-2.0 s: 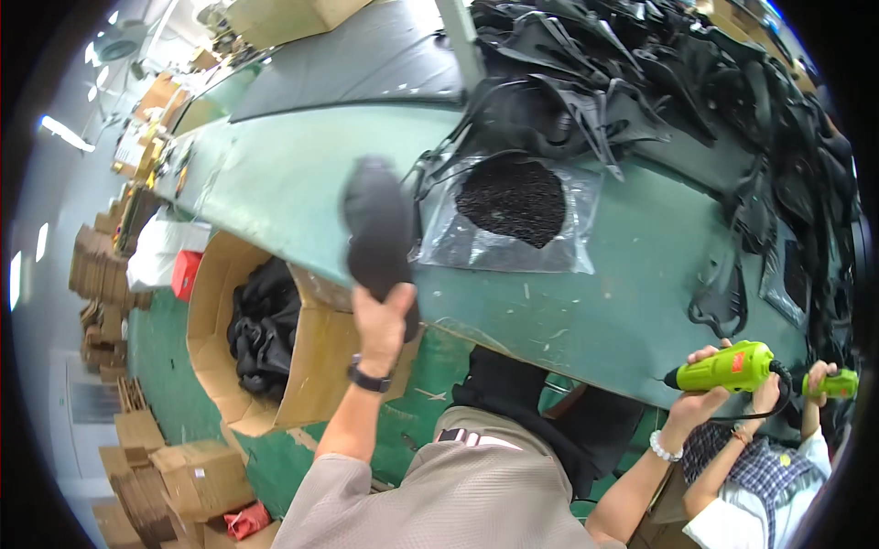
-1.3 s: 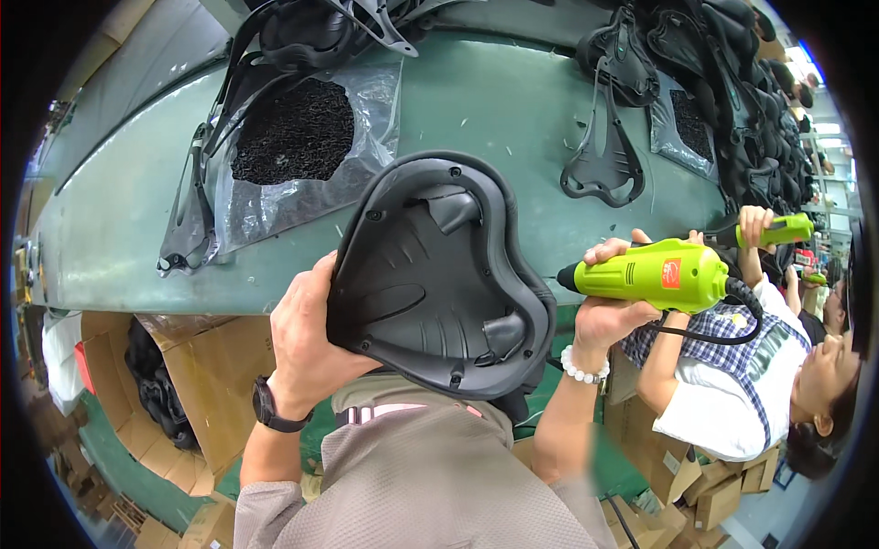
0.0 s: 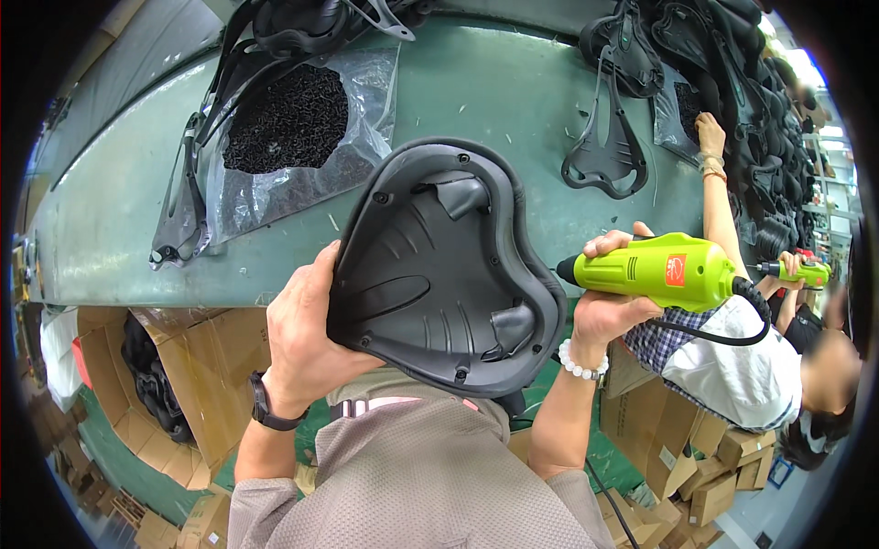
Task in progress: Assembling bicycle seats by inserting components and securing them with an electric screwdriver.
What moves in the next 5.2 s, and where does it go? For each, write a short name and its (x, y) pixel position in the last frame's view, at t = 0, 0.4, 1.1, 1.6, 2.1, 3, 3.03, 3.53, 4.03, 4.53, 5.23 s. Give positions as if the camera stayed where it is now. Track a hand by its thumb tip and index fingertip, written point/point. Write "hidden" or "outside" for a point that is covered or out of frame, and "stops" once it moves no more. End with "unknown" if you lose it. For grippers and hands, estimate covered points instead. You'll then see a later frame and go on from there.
lime green electric screwdriver: (651, 272) (644, 268) (632, 262) (623, 280) (610, 303) (684, 371) (684, 368) (620, 273) (602, 263) (604, 263) (609, 266)
black bicycle saddle: (439, 268) (441, 270) (405, 261) (62, 413) hidden hidden hidden hidden hidden hidden hidden
black bicycle saddle with green dot: (624, 52) (624, 52) (624, 52) (624, 52) (624, 52) (624, 52) (624, 52) (624, 52) (616, 30) (379, 159) (453, 243)
left hand: (398, 330)/(339, 239) (400, 333)/(344, 236) (386, 337)/(321, 246) (110, 322)/(122, 271) (257, 147)/(253, 144) (530, 305)/(557, 281) (531, 305)/(558, 282) (562, 83)/(532, 54) (574, 7)/outside (440, 264)/(429, 227) (581, 143)/(554, 134)

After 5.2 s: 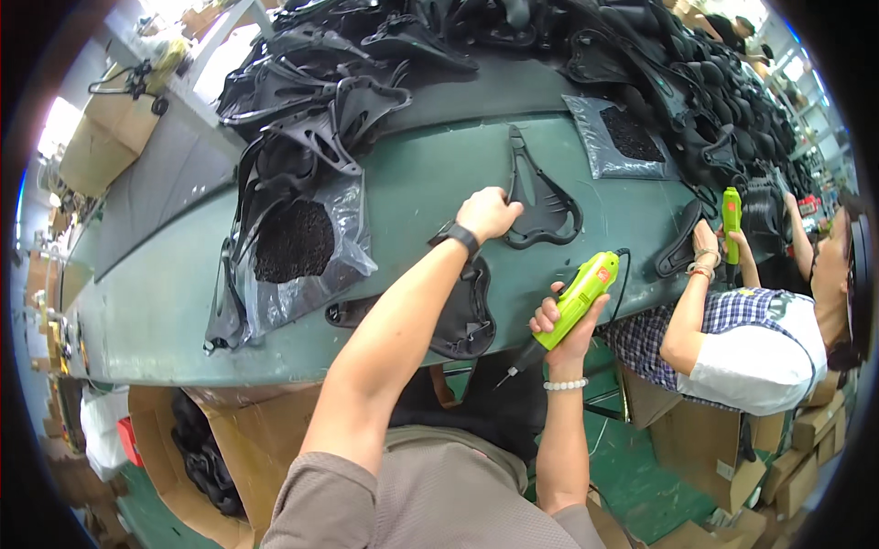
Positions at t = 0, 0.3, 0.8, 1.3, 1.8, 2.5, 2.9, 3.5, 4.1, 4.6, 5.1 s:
lime green electric screwdriver: (575, 301) (581, 308) (496, 275) (491, 276) (489, 268) (550, 341) (483, 323) (404, 375) (437, 323) (523, 336) (550, 348)
black bicycle saddle with green dot: (442, 313) (442, 313) (442, 313) (441, 321) (438, 317) (510, 301) (495, 290) (501, 297) (503, 274) (444, 313) (444, 313)
black plastic saddle base cover: (540, 202) (464, 245) (421, 309) (430, 310) (431, 309) (493, 299) (481, 291) (491, 298) (499, 277) (444, 313) (444, 313)
left hand: (522, 206)/(503, 206) (446, 277)/(440, 275) (452, 359)/(454, 373) (368, 324)/(358, 294) (374, 322)/(360, 290) (436, 339)/(435, 312) (434, 339)/(435, 316) (430, 339)/(438, 319) (442, 341)/(440, 315) (333, 311)/(330, 298) (277, 249)/(274, 252)
right hand: (613, 297)/(558, 285) (587, 306)/(554, 303) (478, 306)/(504, 286) (474, 309)/(504, 284) (480, 296)/(500, 278) (625, 422)/(527, 264) (530, 418)/(453, 270) (381, 357)/(372, 320) (443, 367)/(413, 284) (608, 380)/(507, 265) (618, 407)/(541, 273)

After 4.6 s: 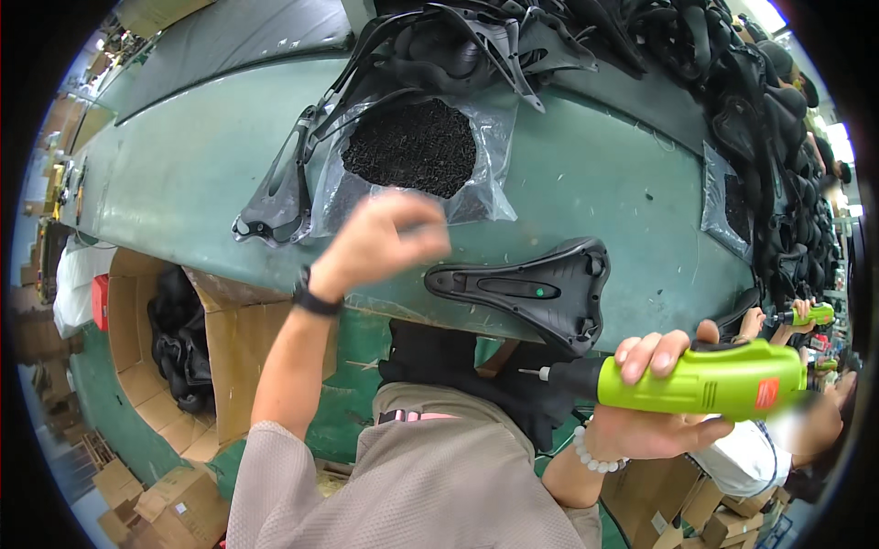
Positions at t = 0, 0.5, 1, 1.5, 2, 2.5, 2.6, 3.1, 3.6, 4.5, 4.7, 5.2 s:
lime green electric screwdriver: (694, 382) (694, 394) (706, 433) (709, 426) (713, 378) (689, 348) (688, 347) (687, 318) (697, 332) (716, 324) (717, 324) (664, 313)
black bicycle saddle with green dot: (538, 290) (538, 290) (538, 290) (538, 290) (552, 279) (546, 279) (548, 278) (552, 277) (554, 278) (530, 290) stops
black plastic saddle base cover: (538, 290) (538, 290) (538, 290) (538, 290) (552, 279) (546, 279) (548, 278) (552, 277) (554, 278) (530, 290) stops
left hand: (440, 244)/(437, 226) (376, 140)/(368, 141) (543, 316)/(552, 305) (577, 349)/(588, 337) (563, 309)/(565, 300) (565, 311)/(561, 304) (566, 311)/(562, 304) (570, 306)/(569, 298) (572, 304)/(574, 294) (377, 158)/(367, 140) (375, 149)/(369, 144) (387, 144)/(374, 153)
right hand: (733, 439)/(712, 320) (720, 457)/(712, 330) (689, 516)/(722, 378) (673, 512)/(726, 370) (690, 466)/(729, 318) (665, 396)/(672, 290) (659, 380)/(671, 293) (695, 385)/(659, 266) (695, 406)/(679, 272) (721, 402)/(710, 258) (724, 405)/(714, 258) (686, 396)/(637, 244)

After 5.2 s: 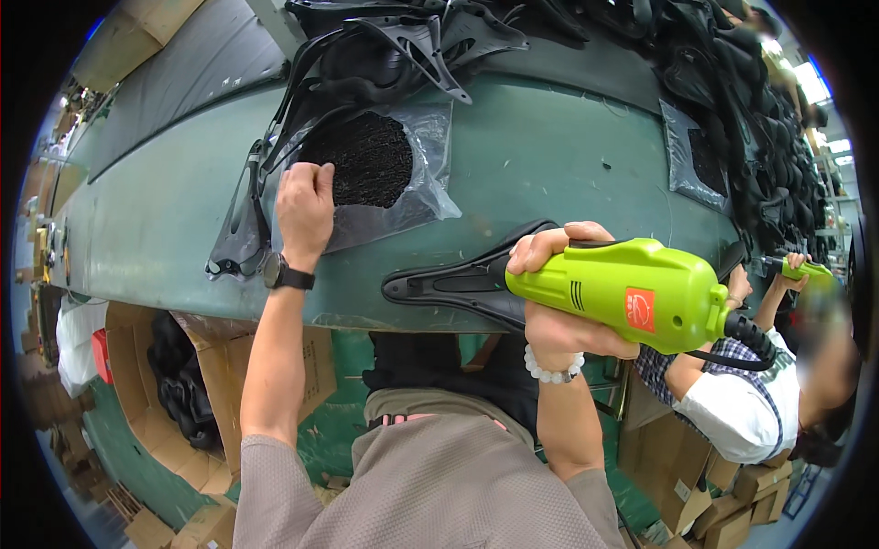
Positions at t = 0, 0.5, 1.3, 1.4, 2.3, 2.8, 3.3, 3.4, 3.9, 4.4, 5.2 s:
lime green electric screwdriver: (615, 290) (573, 299) (638, 364) (638, 362) (597, 316) (550, 351) (594, 356) (622, 360) (663, 367) (700, 364) (692, 339)
black bicycle saddle with green dot: (481, 283) (491, 280) (490, 277) (490, 277) (493, 279) (496, 273) (506, 281) (506, 290) stops
black plastic saddle base cover: (481, 283) (491, 280) (490, 277) (490, 277) (493, 279) (496, 273) (506, 281) (506, 290) stops
left hand: (329, 166)/(319, 176) (472, 288)/(460, 280) (457, 283)/(475, 292) (458, 286)/(474, 296) (464, 317)/(472, 288) (464, 313)/(471, 293) (477, 318)/(482, 295) (478, 317)/(483, 300) (501, 335)/(505, 317) (358, 440)/(358, 433) (337, 447)/(336, 442)
right hand: (655, 375)/(574, 221) (547, 345)/(521, 236) (663, 453)/(642, 286) (663, 453)/(639, 286) (639, 406)/(555, 256) (489, 347)/(487, 279) (539, 352)/(536, 287) (571, 359)/(571, 297) (689, 450)/(656, 302) (746, 391)/(708, 314) (741, 369)/(689, 293)

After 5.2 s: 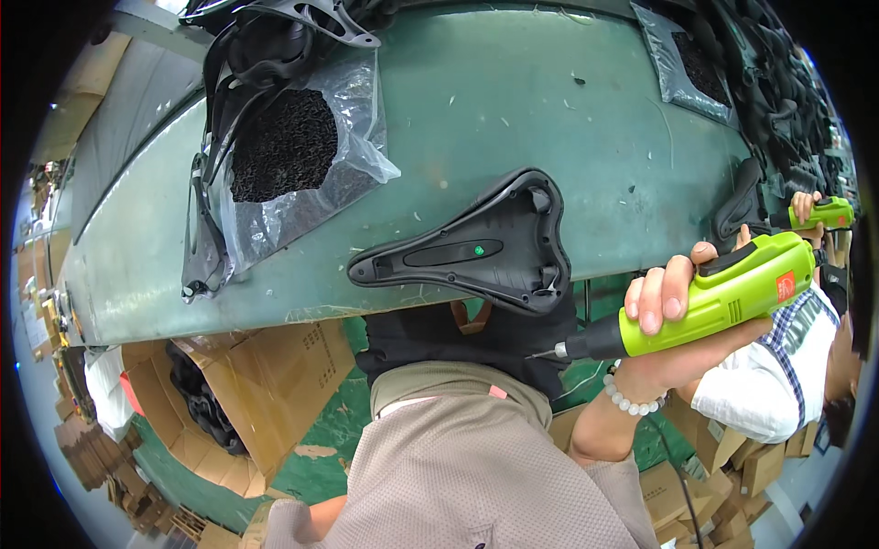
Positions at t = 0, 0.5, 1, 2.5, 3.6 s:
lime green electric screwdriver: (711, 296) (713, 303) (715, 307) (745, 366) (687, 233)
black bicycle saddle with green dot: (477, 250) (477, 250) (477, 250) (477, 250) (489, 266)
black plastic saddle base cover: (477, 250) (477, 250) (477, 250) (477, 250) (489, 266)
left hand: (357, 429)/(356, 423) (342, 427)/(340, 422) (333, 455)/(331, 451) (491, 319)/(510, 273) (520, 208)/(509, 186)
right hand: (774, 334)/(704, 236) (774, 342)/(708, 228) (781, 351)/(713, 230) (760, 428)/(738, 302) (715, 341)/(648, 159)

